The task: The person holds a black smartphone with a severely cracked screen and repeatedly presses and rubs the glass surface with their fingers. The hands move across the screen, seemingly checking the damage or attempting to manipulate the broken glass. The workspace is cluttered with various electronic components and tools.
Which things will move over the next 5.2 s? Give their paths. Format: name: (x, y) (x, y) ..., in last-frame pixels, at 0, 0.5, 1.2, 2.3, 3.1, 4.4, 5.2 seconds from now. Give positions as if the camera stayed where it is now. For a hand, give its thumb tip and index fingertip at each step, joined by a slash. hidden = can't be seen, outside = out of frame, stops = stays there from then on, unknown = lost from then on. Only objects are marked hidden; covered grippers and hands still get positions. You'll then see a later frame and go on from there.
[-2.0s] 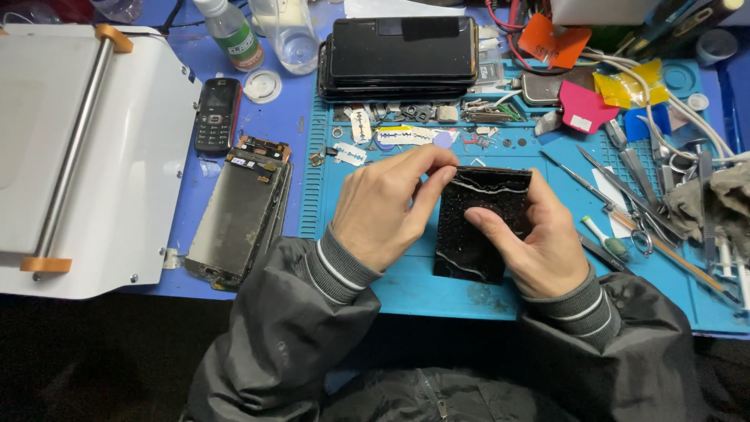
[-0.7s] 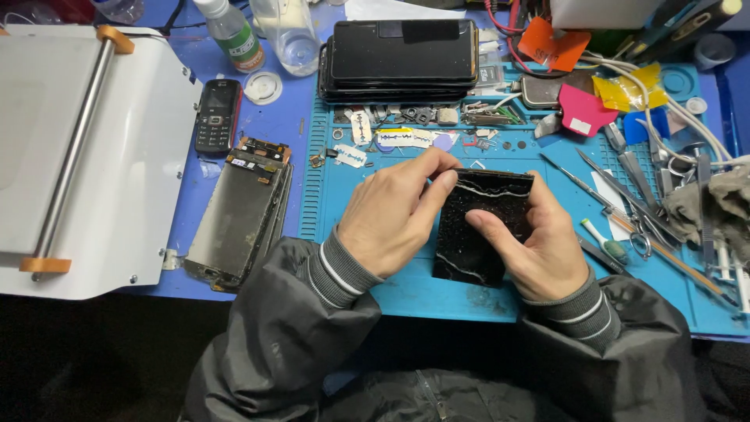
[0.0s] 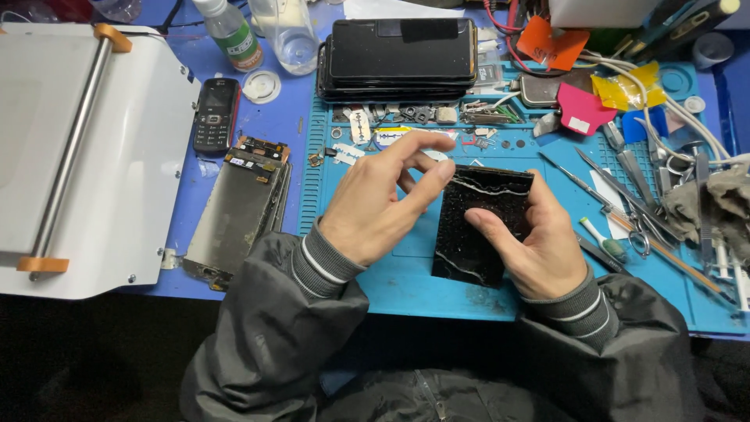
left hand: (448, 172)/(452, 148) (435, 181)/(445, 169) (449, 177)/(449, 173) (461, 177)/(448, 179) (446, 173)/(448, 166) (455, 172)/(443, 177) (454, 176)/(449, 180)

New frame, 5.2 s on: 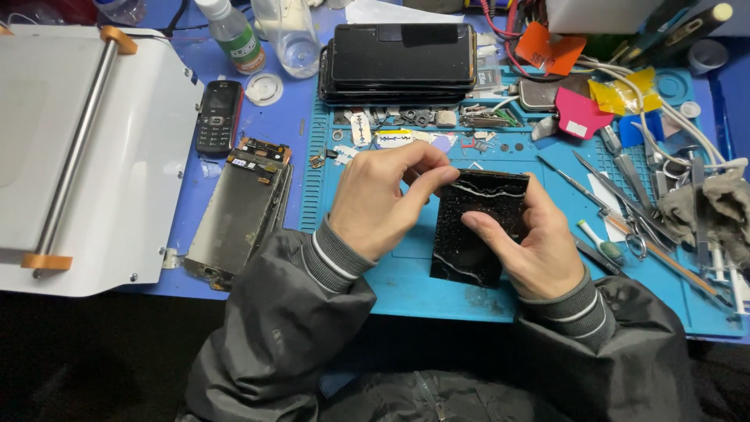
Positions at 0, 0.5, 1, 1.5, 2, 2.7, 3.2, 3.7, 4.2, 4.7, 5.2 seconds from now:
left hand: (448, 175)/(444, 179) (423, 154)/(441, 145) (438, 169)/(437, 171) (427, 195)/(418, 192) (450, 182)/(447, 175) (451, 155)/(436, 156) (448, 176)/(444, 178) (445, 178)/(444, 169) (466, 206)/(448, 179) (469, 217)/(431, 199) (466, 221)/(422, 212)
right hand: (470, 224)/(479, 184) (470, 222)/(480, 184) (469, 223)/(480, 181) (472, 223)/(482, 181) (470, 223)/(479, 183) (471, 225)/(480, 181) (478, 217)/(484, 187) (510, 201)/(519, 184) (536, 197)/(516, 165) (477, 185)/(495, 172) (487, 181)/(494, 171)

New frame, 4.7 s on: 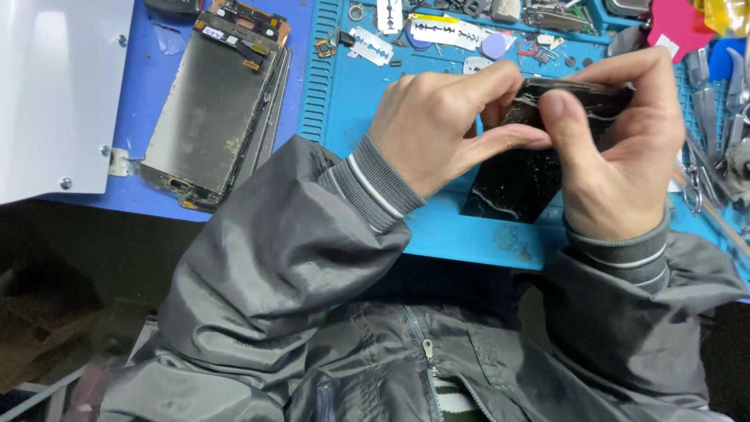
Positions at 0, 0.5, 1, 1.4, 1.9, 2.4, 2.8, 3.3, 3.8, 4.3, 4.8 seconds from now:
left hand: (548, 140)/(497, 110) (545, 146)/(479, 128) (548, 154)/(478, 136) (543, 151)/(479, 134) (542, 149)/(478, 132) (544, 148)/(476, 134) (543, 145)/(478, 135) (545, 146)/(478, 136) (542, 146)/(477, 134) (541, 145)/(475, 134) (537, 144)/(496, 144)
right hand: (552, 100)/(584, 84) (569, 96)/(584, 82) (573, 102)/(586, 88) (552, 129)/(588, 88) (547, 119)/(582, 86) (561, 111)/(584, 82) (567, 130)/(590, 66) (549, 140)/(579, 81) (549, 121)/(572, 84) (554, 109)/(570, 78) (597, 95)/(572, 77)

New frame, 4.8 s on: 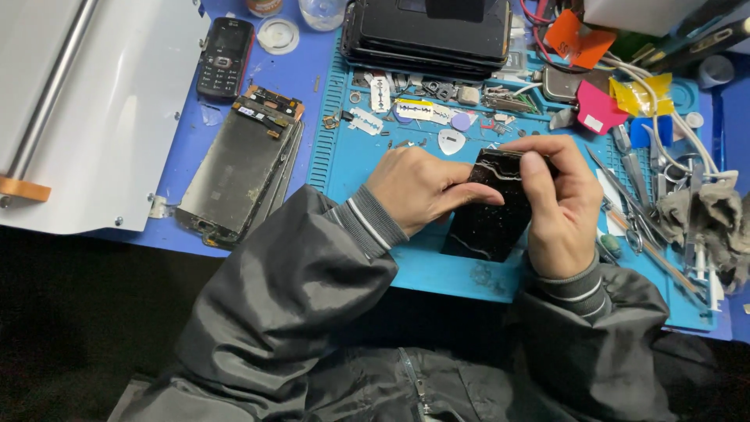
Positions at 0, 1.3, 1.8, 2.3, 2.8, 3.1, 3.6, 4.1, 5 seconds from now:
left hand: (491, 195)/(463, 196) (491, 195)/(445, 199) (488, 196)/(449, 198) (487, 198)/(460, 198) (489, 155)/(463, 166) (506, 163)/(468, 168) (466, 170)/(470, 161) (483, 177)/(474, 166) (465, 192)/(466, 170)
right hand: (530, 161)/(512, 148) (507, 193)/(515, 143) (496, 181)/(509, 154) (494, 176)/(506, 153) (488, 194)/(515, 154) stops

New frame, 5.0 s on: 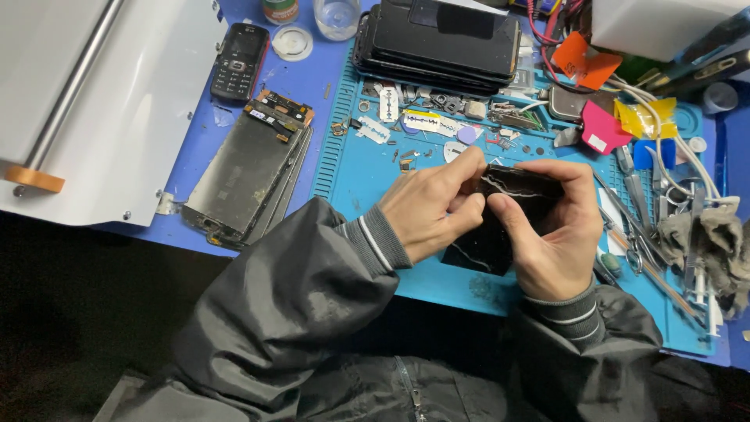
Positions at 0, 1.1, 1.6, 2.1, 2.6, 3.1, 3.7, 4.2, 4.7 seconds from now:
left hand: (474, 202)/(476, 180) (485, 165)/(467, 179) (477, 188)/(472, 183) (487, 179)/(474, 185) (488, 166)/(468, 175) (474, 186)/(483, 171) (482, 185)/(478, 182) (490, 169)/(488, 172) (481, 191)/(471, 184)
right hand: (496, 204)/(529, 169) (491, 201)/(525, 168) (493, 201)/(526, 168) (489, 200)/(522, 167) (491, 201)/(522, 167) (490, 201)/(523, 168) (490, 204)/(539, 149) (492, 204)/(530, 160) (489, 203)/(522, 165)

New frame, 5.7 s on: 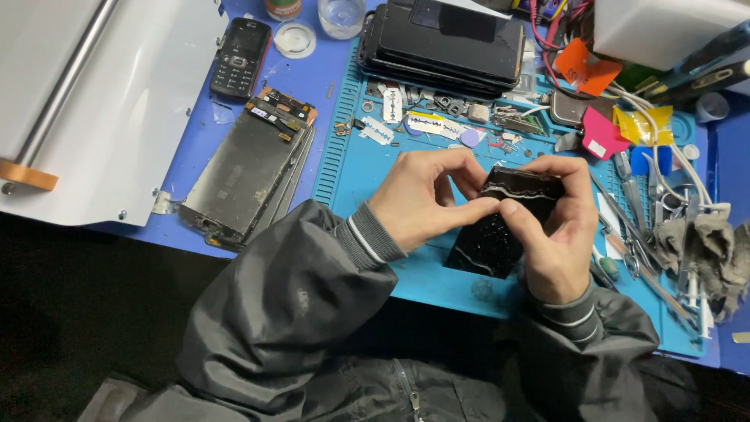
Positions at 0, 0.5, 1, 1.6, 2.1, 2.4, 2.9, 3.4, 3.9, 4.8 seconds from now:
left hand: (487, 207)/(481, 194) (486, 207)/(475, 196) (487, 204)/(475, 202) (488, 202)/(473, 202) (490, 204)/(476, 206) (484, 202)/(471, 204) (482, 207)/(474, 205) (484, 206)/(477, 207) (478, 202)/(469, 203) (486, 210)/(486, 206)
right hand: (509, 210)/(532, 170) (502, 201)/(527, 176) (498, 182)/(514, 162) (498, 179)/(506, 162) (511, 193)/(511, 167) (498, 192)/(499, 167) (516, 186)/(512, 165) (514, 210)/(512, 166) (499, 217)/(508, 168) (519, 207)/(517, 170)

